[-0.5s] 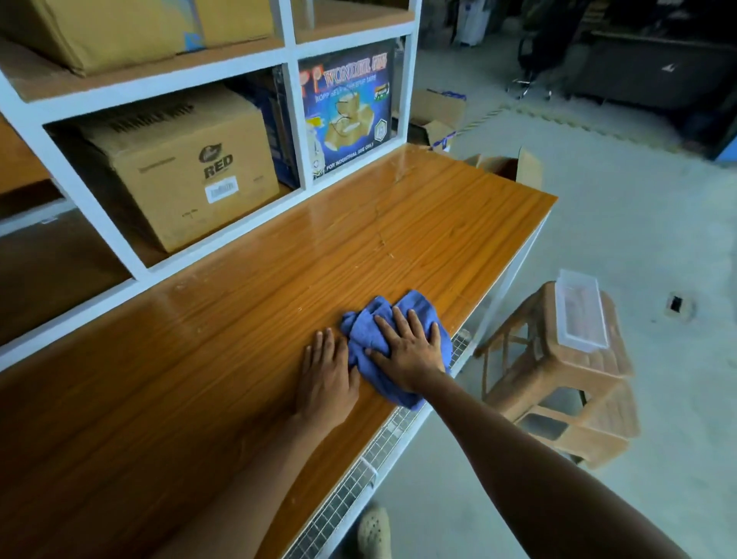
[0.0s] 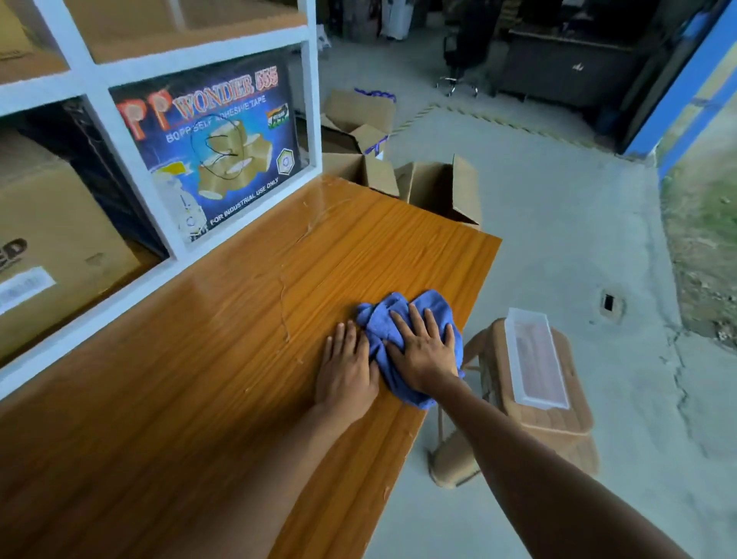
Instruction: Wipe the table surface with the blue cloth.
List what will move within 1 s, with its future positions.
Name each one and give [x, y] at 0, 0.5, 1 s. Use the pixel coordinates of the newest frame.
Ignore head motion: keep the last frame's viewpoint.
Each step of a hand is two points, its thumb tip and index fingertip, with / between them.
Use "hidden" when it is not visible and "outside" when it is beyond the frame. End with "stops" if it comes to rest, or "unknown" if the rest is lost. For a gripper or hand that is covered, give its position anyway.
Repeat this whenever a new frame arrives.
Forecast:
blue cloth: [409, 343] [485, 269] [529, 346]
left hand: [373, 360]/[363, 336] [471, 263]/[463, 248] [495, 259]/[480, 235]
right hand: [387, 338]/[396, 310] [492, 268]/[494, 260] [526, 336]/[538, 332]

